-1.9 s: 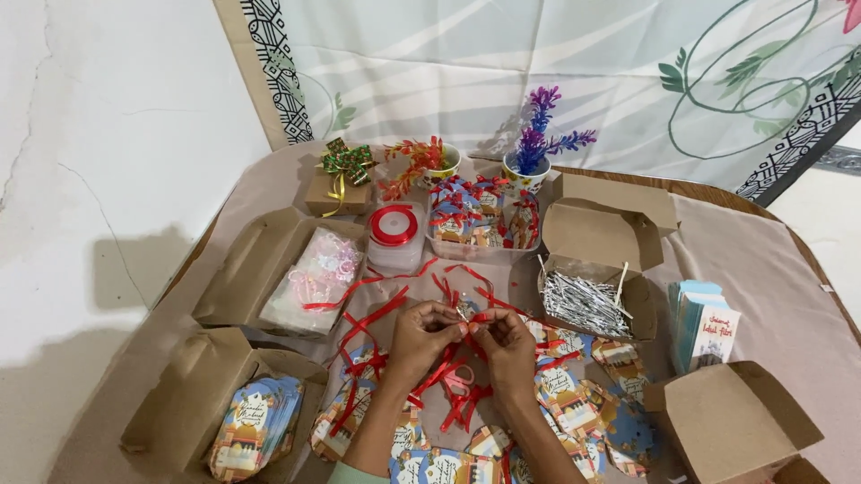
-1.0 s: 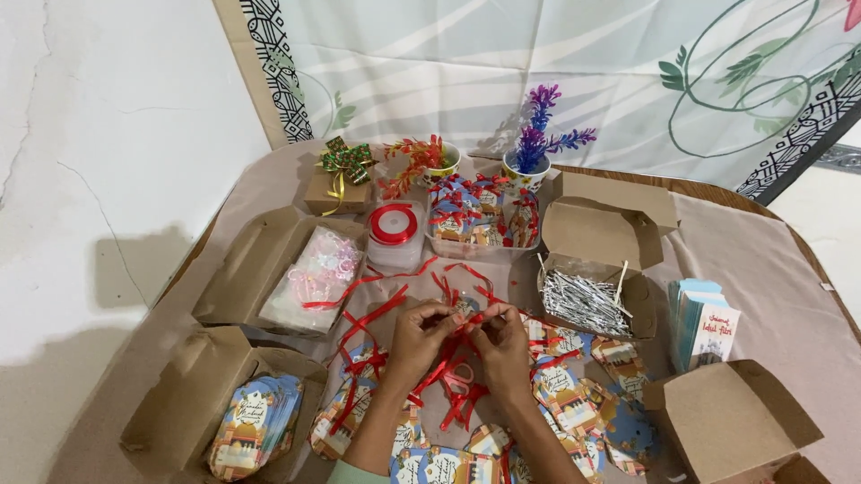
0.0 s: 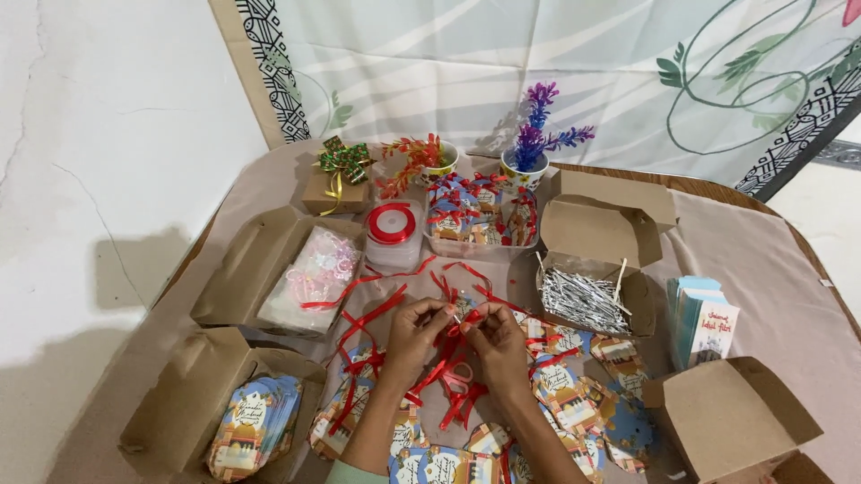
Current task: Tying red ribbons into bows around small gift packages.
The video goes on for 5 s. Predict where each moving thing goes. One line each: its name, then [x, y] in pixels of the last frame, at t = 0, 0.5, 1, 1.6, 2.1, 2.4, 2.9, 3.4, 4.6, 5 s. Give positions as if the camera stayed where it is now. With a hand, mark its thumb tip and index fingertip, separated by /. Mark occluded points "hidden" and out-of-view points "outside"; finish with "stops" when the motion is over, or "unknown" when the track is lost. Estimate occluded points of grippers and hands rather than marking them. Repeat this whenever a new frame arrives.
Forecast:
red ribbon bow with silver twist tie: [472, 316] [472, 316] [473, 314] [498, 307] [496, 309] [495, 309] [494, 308] [495, 307] [476, 315] [494, 308]
blue and tan printed gift tag: [460, 305] [460, 305] [460, 305] [460, 305] [463, 310] [458, 311] [439, 300] [471, 311] [466, 334] [468, 325]
left hand: [453, 312]/[457, 313] [457, 316]/[456, 319] [450, 310]/[454, 312] [449, 318]/[444, 322] [455, 326]/[459, 315] [462, 329]/[444, 302] [437, 307]/[426, 295] [458, 329]/[459, 293] [462, 317]/[461, 311] [467, 320]/[452, 292]
right hand: [463, 328]/[471, 315] [464, 329]/[473, 315] [469, 326]/[479, 313] [498, 315]/[510, 307] [494, 318]/[510, 304] [494, 317]/[507, 304] [493, 316]/[507, 303] [491, 317]/[504, 304] [473, 325]/[486, 307] [487, 321]/[501, 305]

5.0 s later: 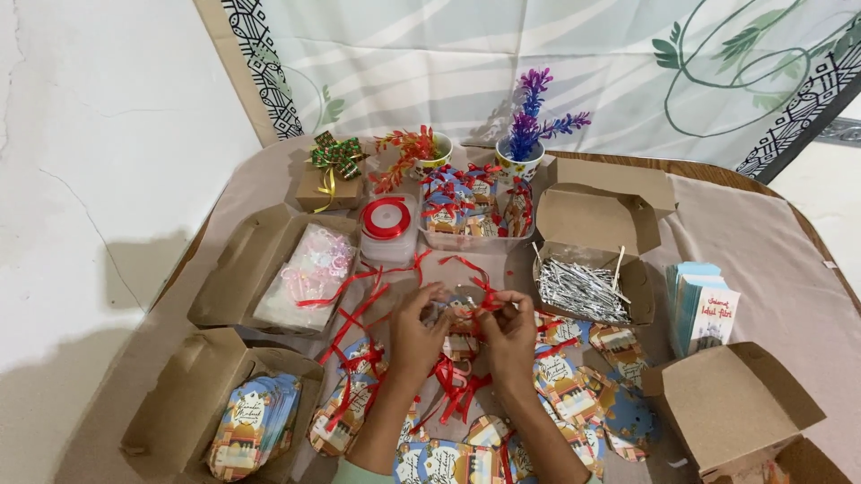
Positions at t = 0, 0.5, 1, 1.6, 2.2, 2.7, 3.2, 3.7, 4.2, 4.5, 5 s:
red ribbon bow with silver twist tie: [488, 301] [488, 303] [476, 308] [481, 306] [482, 305] [478, 309] [476, 309] [475, 309] [474, 309] [473, 309] [481, 308]
blue and tan printed gift tag: [459, 320] [458, 320] [450, 304] [460, 305] [465, 301] [468, 300] [466, 300] stops
left hand: [461, 314]/[444, 286] [453, 339]/[445, 310] [444, 305]/[434, 295] [459, 312]/[457, 297] [465, 313]/[464, 297] [460, 309]/[464, 295] [461, 312]/[462, 294] [456, 310]/[456, 306] [458, 306]/[457, 307] [453, 308]/[456, 305] [456, 311]/[448, 288]

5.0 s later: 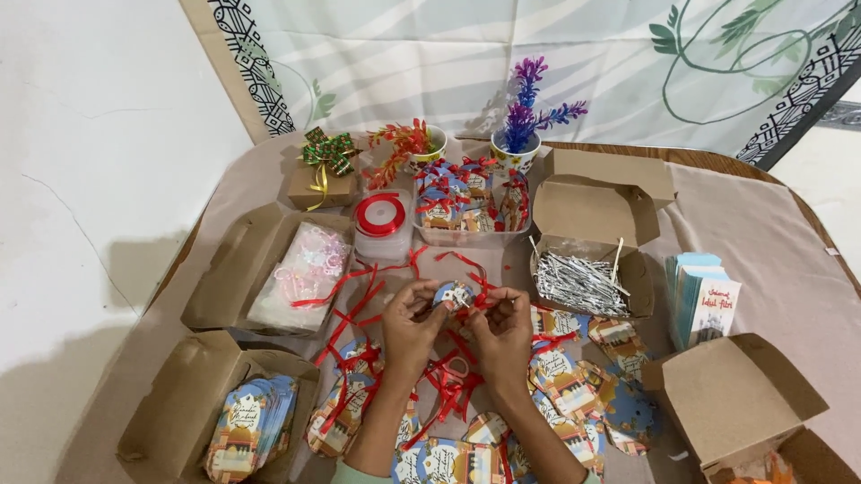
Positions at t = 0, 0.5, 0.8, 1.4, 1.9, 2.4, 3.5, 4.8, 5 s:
blue and tan printed gift tag: [453, 298] [456, 299] [454, 298] [455, 297] [456, 298] [459, 299] [456, 303] [467, 340] [467, 341]
left hand: [450, 308]/[440, 285] [453, 311]/[449, 294] stops
right hand: [473, 317]/[488, 295] [468, 317]/[484, 296] [470, 318]/[483, 298] [466, 318]/[480, 300] [466, 319]/[481, 300] [466, 318]/[481, 299] [465, 313]/[478, 296] [463, 313]/[459, 289] [463, 315]/[456, 299]

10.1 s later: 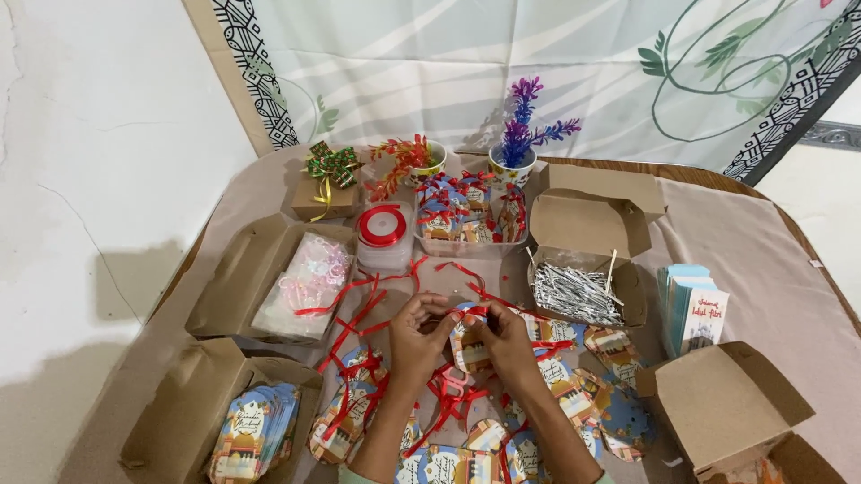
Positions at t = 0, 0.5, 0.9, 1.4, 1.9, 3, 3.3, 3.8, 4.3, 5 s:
red ribbon bow with silver twist tie: [471, 312] [476, 312] [467, 308] [464, 309] [461, 310] [451, 308] [455, 311] [459, 312] [454, 311] [447, 307]
blue and tan printed gift tag: [470, 340] [475, 344] [467, 335] [469, 338] [466, 342] [457, 339] [462, 342] [464, 340] [457, 341] [449, 338]
left hand: [459, 316]/[448, 302] [467, 321]/[454, 303] [455, 314]/[443, 302] [459, 318]/[449, 301] [456, 317]/[457, 306] [449, 320]/[446, 304] [452, 322]/[449, 306] [453, 322]/[442, 298] [446, 320]/[433, 297] [440, 316]/[417, 291]
right hand: [467, 323]/[465, 318] [470, 319]/[465, 321] [470, 314]/[482, 302] [473, 310]/[476, 307] [466, 317]/[465, 314] [460, 331]/[462, 329] [466, 319]/[475, 313] [466, 323]/[473, 308] [461, 328]/[467, 306] [455, 327]/[454, 334]

